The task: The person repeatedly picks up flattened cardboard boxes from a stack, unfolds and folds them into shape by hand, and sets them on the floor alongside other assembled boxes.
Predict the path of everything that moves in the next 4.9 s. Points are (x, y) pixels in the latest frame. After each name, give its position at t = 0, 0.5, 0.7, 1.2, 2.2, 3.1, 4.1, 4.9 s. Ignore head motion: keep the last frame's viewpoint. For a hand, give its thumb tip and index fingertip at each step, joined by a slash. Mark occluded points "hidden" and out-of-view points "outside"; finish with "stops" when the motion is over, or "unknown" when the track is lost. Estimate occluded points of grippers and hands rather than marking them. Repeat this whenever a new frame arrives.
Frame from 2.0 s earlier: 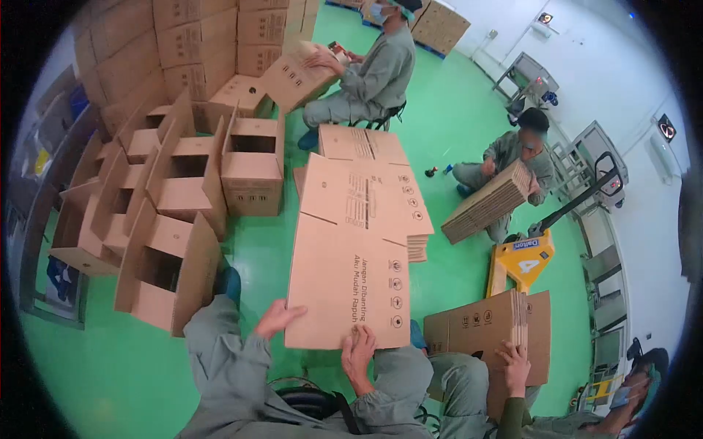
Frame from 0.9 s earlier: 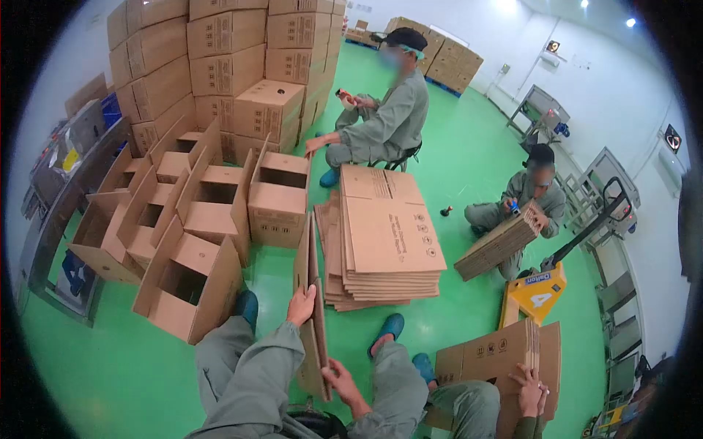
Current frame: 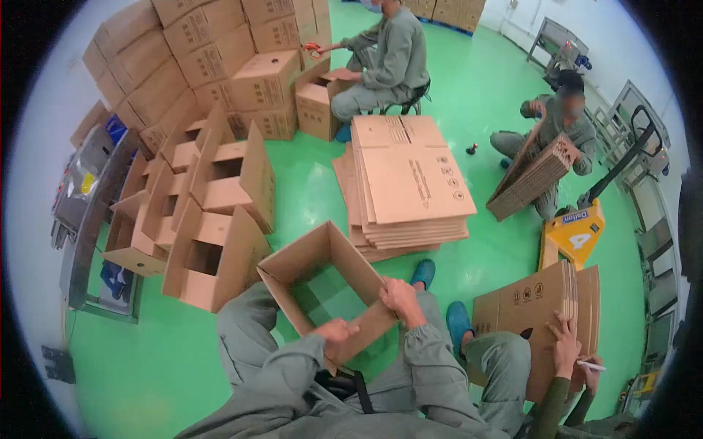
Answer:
brown cardboard box: (327, 294) (322, 298) (324, 298) (325, 301) (310, 224) (316, 110) stops
brown cardboard box: (411, 168) (411, 168) (411, 168) (411, 168) (401, 163) (355, 217) (315, 271) (325, 290)
left hand: (357, 329)/(346, 333) (344, 271)/(324, 232) (357, 298)/(328, 252) (315, 322)/(306, 289) (314, 264)/(327, 251) (293, 232)/(299, 228) (305, 279)/(295, 259) (349, 330)/(334, 330)
right hand: (381, 290)/(383, 282) (378, 291)/(378, 279) (378, 288)/(378, 276) (333, 317)/(348, 295) (386, 234)/(397, 210) (399, 289)/(396, 279) (358, 313)/(366, 301) (373, 289)/(372, 275)

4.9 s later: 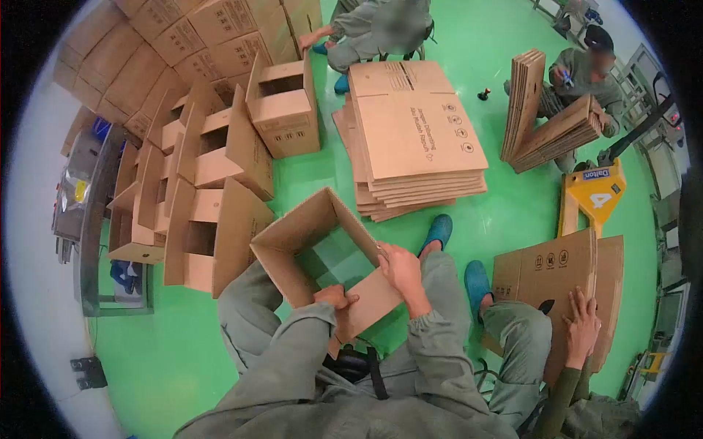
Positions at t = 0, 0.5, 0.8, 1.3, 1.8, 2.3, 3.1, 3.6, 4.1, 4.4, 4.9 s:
brown cardboard box: (327, 263) (329, 272) (317, 273) (328, 265) (326, 260) (291, 156) (273, 130) stops
brown cardboard box: (415, 121) (415, 121) (415, 121) (415, 121) (415, 121) (398, 112) (375, 193) (272, 260) (298, 221) (312, 226) (323, 246)
left hand: (358, 300)/(344, 300) (351, 269)/(322, 219) (354, 302)/(344, 263) (306, 262)/(279, 252) (369, 329)/(364, 299) (300, 202)/(305, 179) (347, 244)/(351, 247) (312, 332)/(296, 309) (310, 221)/(312, 224) (305, 197)/(301, 195) (301, 294)/(280, 272)
right hand: (380, 258)/(378, 243) (382, 257)/(381, 244) (364, 273)/(364, 253) (346, 279)/(352, 263) (360, 271)/(357, 264) (392, 194)/(407, 173) (363, 304)/(376, 275) (350, 307)/(353, 291) (324, 284)/(334, 266) (342, 274)/(352, 261) (382, 234)/(384, 215)

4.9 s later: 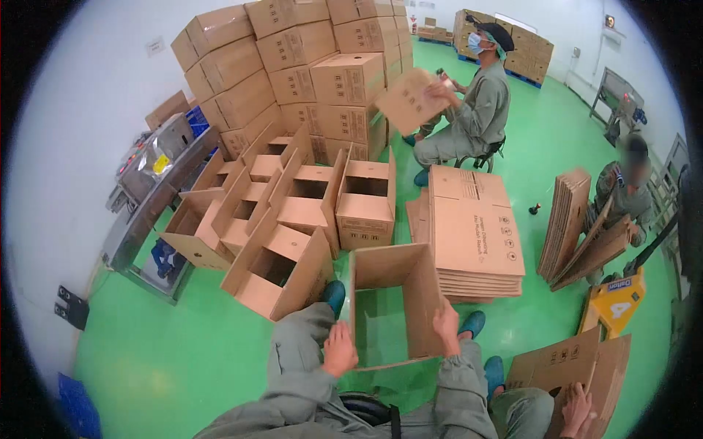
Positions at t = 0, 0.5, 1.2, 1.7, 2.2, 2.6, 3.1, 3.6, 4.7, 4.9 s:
brown cardboard box: (395, 305) (380, 312) (380, 318) (377, 313) (379, 325) (385, 327) (381, 324) (370, 221) (365, 199) (365, 199)
brown cardboard box: (475, 222) (475, 222) (475, 222) (475, 222) (475, 222) (475, 222) (475, 222) (469, 220) (381, 277) (381, 294)
left hand: (354, 342)/(344, 318) (396, 339)/(383, 343) (398, 341)/(387, 296) (408, 350)/(414, 311) (392, 328)/(391, 313) (371, 303)/(351, 290) (399, 364)/(395, 336) (372, 261)/(370, 234) (376, 277)/(374, 261) (383, 294)/(378, 283)
right hand: (436, 310)/(440, 296) (429, 314)/(433, 307) (428, 316)/(432, 304) (425, 316)/(428, 301) (393, 332)/(403, 317) (389, 334)/(399, 320) (408, 330)/(408, 317) (439, 286)/(453, 269) (385, 378)/(375, 391) (382, 358)/(394, 349)

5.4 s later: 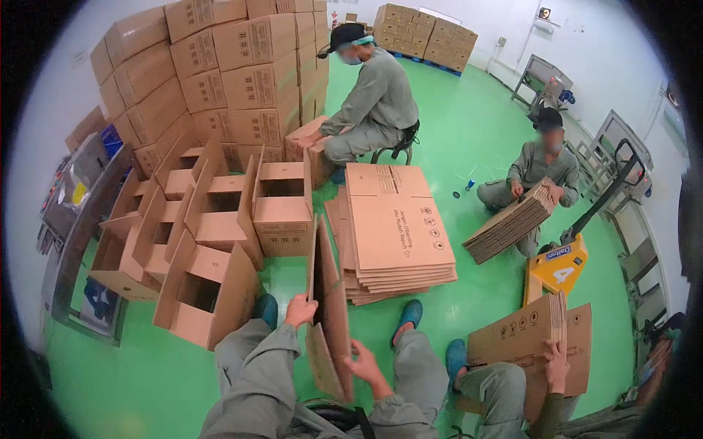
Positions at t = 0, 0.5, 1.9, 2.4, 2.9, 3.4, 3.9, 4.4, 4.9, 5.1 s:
brown cardboard box: (328, 309) (320, 320) (315, 342) (327, 329) (324, 328) (296, 264) (281, 210) stops
brown cardboard box: (398, 217) (398, 217) (398, 217) (398, 217) (398, 217) (398, 217) (398, 221) (397, 242) (360, 276) (323, 297)
left hand: (317, 301)/(312, 294) (351, 386)/(339, 374) (309, 355)/(300, 324) (347, 319)/(326, 296) (354, 400)/(355, 371) (297, 304)/(312, 286) (310, 308)/(300, 290) (306, 268)/(285, 254) (310, 269)/(313, 267) (295, 297)/(296, 283)
right hand: (341, 357)/(349, 339) (362, 308)/(363, 294) (334, 344)/(342, 332) (353, 336)/(348, 330) (361, 352)/(381, 355) (360, 323)/(363, 318) (373, 299)/(385, 272) (388, 305)/(385, 311) (365, 351)/(361, 345) (340, 392)/(337, 411)

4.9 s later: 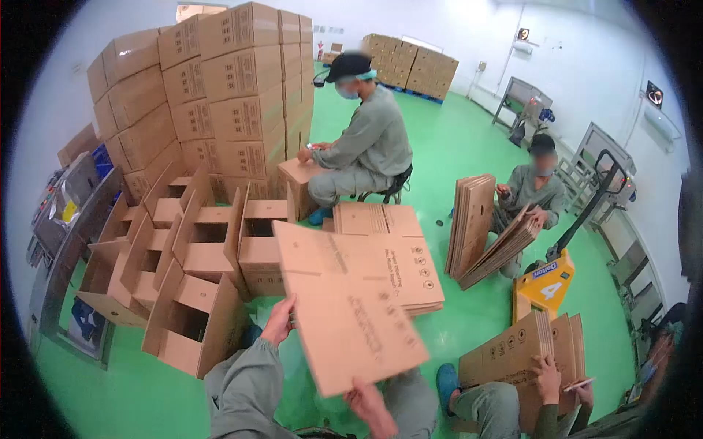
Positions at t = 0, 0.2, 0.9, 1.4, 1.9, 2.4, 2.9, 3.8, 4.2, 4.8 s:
brown cardboard box: (346, 307) (311, 327) (323, 341) (301, 346) (303, 320) (321, 354) (321, 361) (324, 366) (323, 365) (321, 352)
left hand: (297, 301)/(300, 299) (284, 328)/(284, 315) (320, 330)/(315, 327) (295, 347)/(290, 335) (298, 337)/(294, 329) (277, 379)/(274, 370) (346, 408)/(328, 410) (341, 388)/(331, 349) (309, 391)/(305, 366) (338, 370)/(321, 350)
right hand: (355, 379)/(350, 374) (332, 420)/(330, 437) (319, 390)/(328, 377) (287, 404)/(300, 375) (296, 390)/(314, 369) (358, 367)/(360, 366) (352, 338)/(353, 333) (355, 350)/(356, 342) (332, 368)/(338, 356) (351, 355)/(346, 349)

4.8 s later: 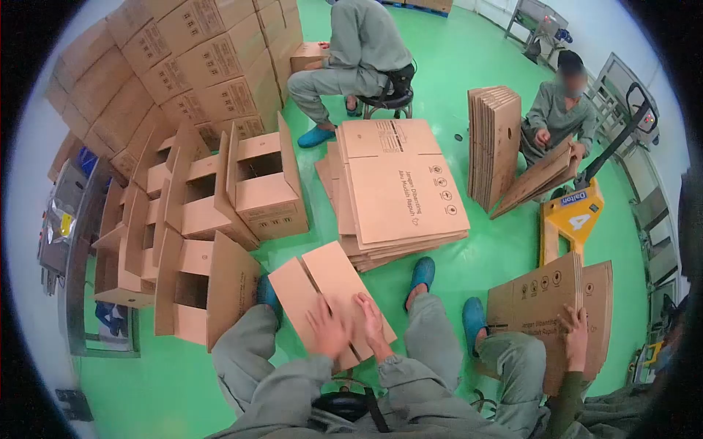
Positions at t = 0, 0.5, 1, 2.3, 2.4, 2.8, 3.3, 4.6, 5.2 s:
brown cardboard box: (331, 304) (293, 252) (269, 208) stops
brown cardboard box: (402, 181) (402, 181) (399, 208) (348, 307) (353, 316) (362, 329) (338, 331) stops
left hand: (352, 320)/(332, 299) (303, 309)/(317, 288) (271, 241)/(271, 219) (353, 314)/(334, 296) (349, 313)/(342, 297) (326, 394)/(321, 375) (356, 355)/(345, 354) (324, 332)/(294, 318) (376, 402)/(372, 370)
right hand: (366, 301)/(360, 294) (376, 252)/(389, 229) (405, 277)/(419, 276) (358, 366)/(373, 347) (372, 359)/(386, 342) (408, 313)/(414, 298) (385, 320)/(390, 314) (350, 339)/(354, 327) (369, 344)/(384, 328)

